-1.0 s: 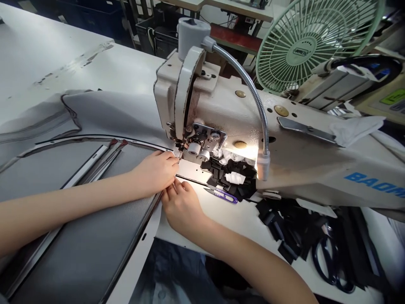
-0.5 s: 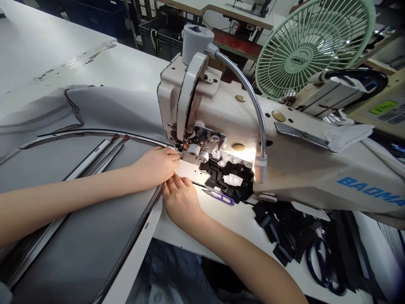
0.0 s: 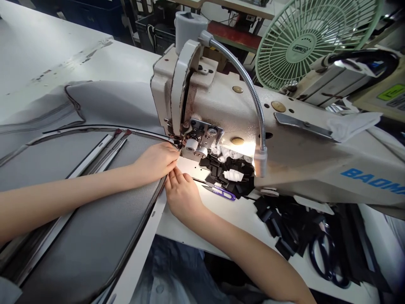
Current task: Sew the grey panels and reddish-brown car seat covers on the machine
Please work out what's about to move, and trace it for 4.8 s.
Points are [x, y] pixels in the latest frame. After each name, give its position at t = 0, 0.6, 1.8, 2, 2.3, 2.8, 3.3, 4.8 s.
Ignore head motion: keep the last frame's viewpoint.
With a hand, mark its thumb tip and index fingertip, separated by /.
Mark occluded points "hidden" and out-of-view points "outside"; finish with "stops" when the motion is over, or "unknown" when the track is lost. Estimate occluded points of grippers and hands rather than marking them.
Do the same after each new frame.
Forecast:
grey fabric car seat cover: [85, 167] [76, 193] [87, 176] [89, 169] [97, 158] [94, 158] [80, 178] [97, 154]
long white plastic strip with black edge: [140, 245] [136, 265] [136, 253] [137, 248] [140, 243] [140, 247] [120, 294] [129, 248]
left hand: [175, 158]/[173, 163] [142, 219]/[164, 187] [152, 195]/[170, 174] [157, 185]/[173, 167] [160, 174]/[176, 157] [168, 168]/[175, 156] [138, 214]/[156, 197] [163, 173]/[162, 179]
right hand: [166, 187]/[166, 174] [166, 197]/[164, 184] [155, 214]/[153, 204] [159, 207]/[158, 199] [156, 213]/[154, 200] [164, 193]/[165, 185] [143, 264]/[145, 263] [148, 225]/[145, 211]

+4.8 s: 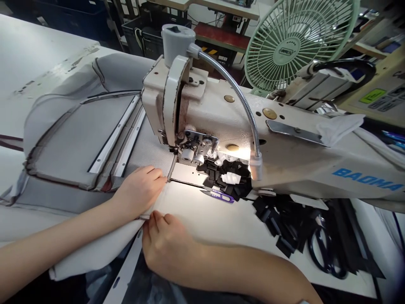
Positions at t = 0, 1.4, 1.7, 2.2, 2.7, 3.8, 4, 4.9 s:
grey fabric car seat cover: [89, 169] [91, 121] [95, 124] [87, 140] [84, 150] [67, 144] [70, 150] [79, 139]
long white plastic strip with black edge: [128, 266] [131, 250] [139, 250] [136, 254] [137, 255] [135, 278] [137, 266] [139, 249]
left hand: [160, 181]/[159, 188] [164, 165]/[163, 163] [154, 161]/[161, 164] [154, 166]/[165, 164] [167, 169]/[165, 171] [145, 187]/[166, 175] [151, 192]/[168, 179] [163, 175]/[172, 166]
right hand: [147, 238]/[144, 223] [133, 165]/[142, 178] [163, 198]/[156, 187] [162, 195]/[158, 182] [159, 198]/[159, 181] [97, 239]/[110, 227] [158, 225]/[152, 208] [158, 204]/[158, 198]

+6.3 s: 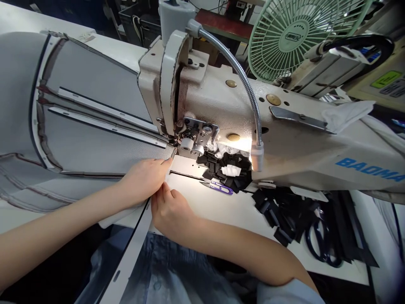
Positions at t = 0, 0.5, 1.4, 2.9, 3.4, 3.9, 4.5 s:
grey fabric car seat cover: [82, 122] [83, 116] [77, 107] [74, 102] [75, 102] [74, 127] [72, 156]
long white plastic strip with black edge: [134, 245] [140, 241] [137, 243] [139, 234] [141, 233] [141, 237] [135, 241]
left hand: [158, 173]/[169, 160] [170, 155]/[172, 157] [157, 162]/[158, 164] unknown
right hand: [159, 202]/[156, 190] [169, 182]/[166, 179] [150, 195]/[141, 182] [122, 173]/[130, 158] [168, 181]/[163, 168] [168, 174]/[167, 169] [164, 176]/[164, 170]

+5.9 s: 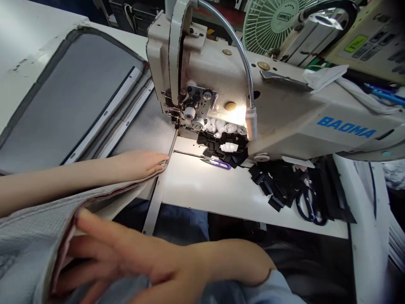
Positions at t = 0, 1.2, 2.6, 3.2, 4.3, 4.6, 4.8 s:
grey fabric car seat cover: [79, 152] [98, 136] [102, 126] [101, 119] [112, 104] [114, 104] [110, 104]
long white plastic strip with black edge: [156, 198] [162, 185] hidden hidden hidden hidden hidden
left hand: [161, 168]/[165, 165] [169, 140]/[174, 139] [167, 147]/[174, 138] [171, 134]/[168, 128] [163, 154]/[169, 150] [166, 156]/[169, 152] [167, 155]/[170, 150]
right hand: outside/[54, 239] [165, 174]/[166, 174] [164, 177]/[165, 177] [170, 166]/[168, 163] [175, 160]/[169, 163] [177, 160]/[175, 154] [177, 159]/[176, 154]

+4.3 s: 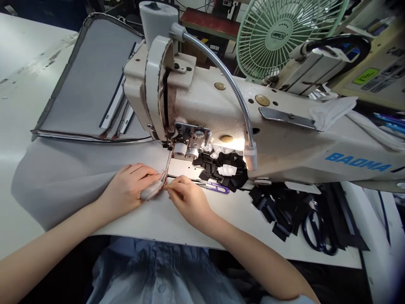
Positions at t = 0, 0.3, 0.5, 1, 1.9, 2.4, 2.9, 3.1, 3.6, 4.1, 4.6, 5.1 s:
grey fabric car seat cover: [92, 135] [95, 134] [90, 133] [98, 112] [100, 112] [98, 111] [101, 106] [99, 109] [98, 106] stops
small white fabric label: [227, 171] [227, 171] [227, 171] [227, 171] [227, 171] [227, 171] [198, 176] [174, 166] [171, 167] [166, 168] [169, 166] [172, 164]
left hand: [152, 183]/[160, 177] [156, 185]/[160, 180] [157, 185]/[161, 178] [161, 169]/[164, 165] [145, 161]/[151, 161] [159, 167]/[161, 172] [157, 165]/[161, 169] [152, 166]/[161, 168] [151, 164]/[158, 161] [152, 163]/[159, 160] [148, 168]/[163, 161] [147, 168]/[161, 170]
right hand: [166, 190]/[160, 193] [169, 187]/[167, 179] [169, 185]/[169, 178] [175, 168]/[172, 163] [167, 167]/[164, 153] [179, 175]/[174, 164] [195, 175]/[194, 178] [180, 170]/[174, 166] [171, 168]/[172, 160] [167, 170]/[168, 159] [168, 169]/[169, 160] [177, 170]/[176, 164]

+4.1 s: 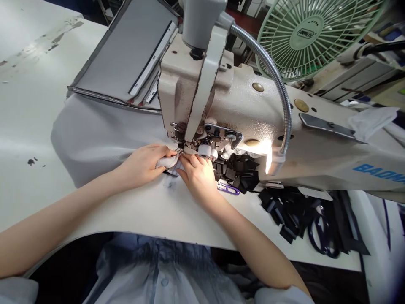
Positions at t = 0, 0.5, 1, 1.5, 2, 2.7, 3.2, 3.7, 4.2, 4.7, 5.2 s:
grey fabric car seat cover: [114, 101] [114, 100] [115, 99] [114, 100] [116, 100] [115, 96] [114, 83] [90, 69] [93, 98] [110, 98] [107, 95]
small white fabric label: [177, 167] [179, 165] [183, 163] [180, 157] [180, 153] [180, 153] [179, 155] [178, 159] [177, 164] [181, 157] hidden
left hand: [165, 163]/[172, 160] [160, 167]/[176, 161] [159, 167]/[173, 170] [161, 167]/[171, 171] [164, 167]/[176, 161] [166, 165]/[175, 150] [62, 83]/[49, 72] outside [132, 185]/[156, 167] [163, 173]/[165, 175] [159, 172]/[170, 161]
right hand: [178, 169]/[179, 158] [179, 169]/[180, 160] [188, 170]/[187, 164] [183, 167]/[177, 162] [181, 166]/[177, 159] [184, 168]/[181, 163] [148, 162]/[145, 151] [150, 167]/[143, 157] [160, 190]/[159, 195] [160, 207]/[157, 197] [175, 164]/[176, 167]

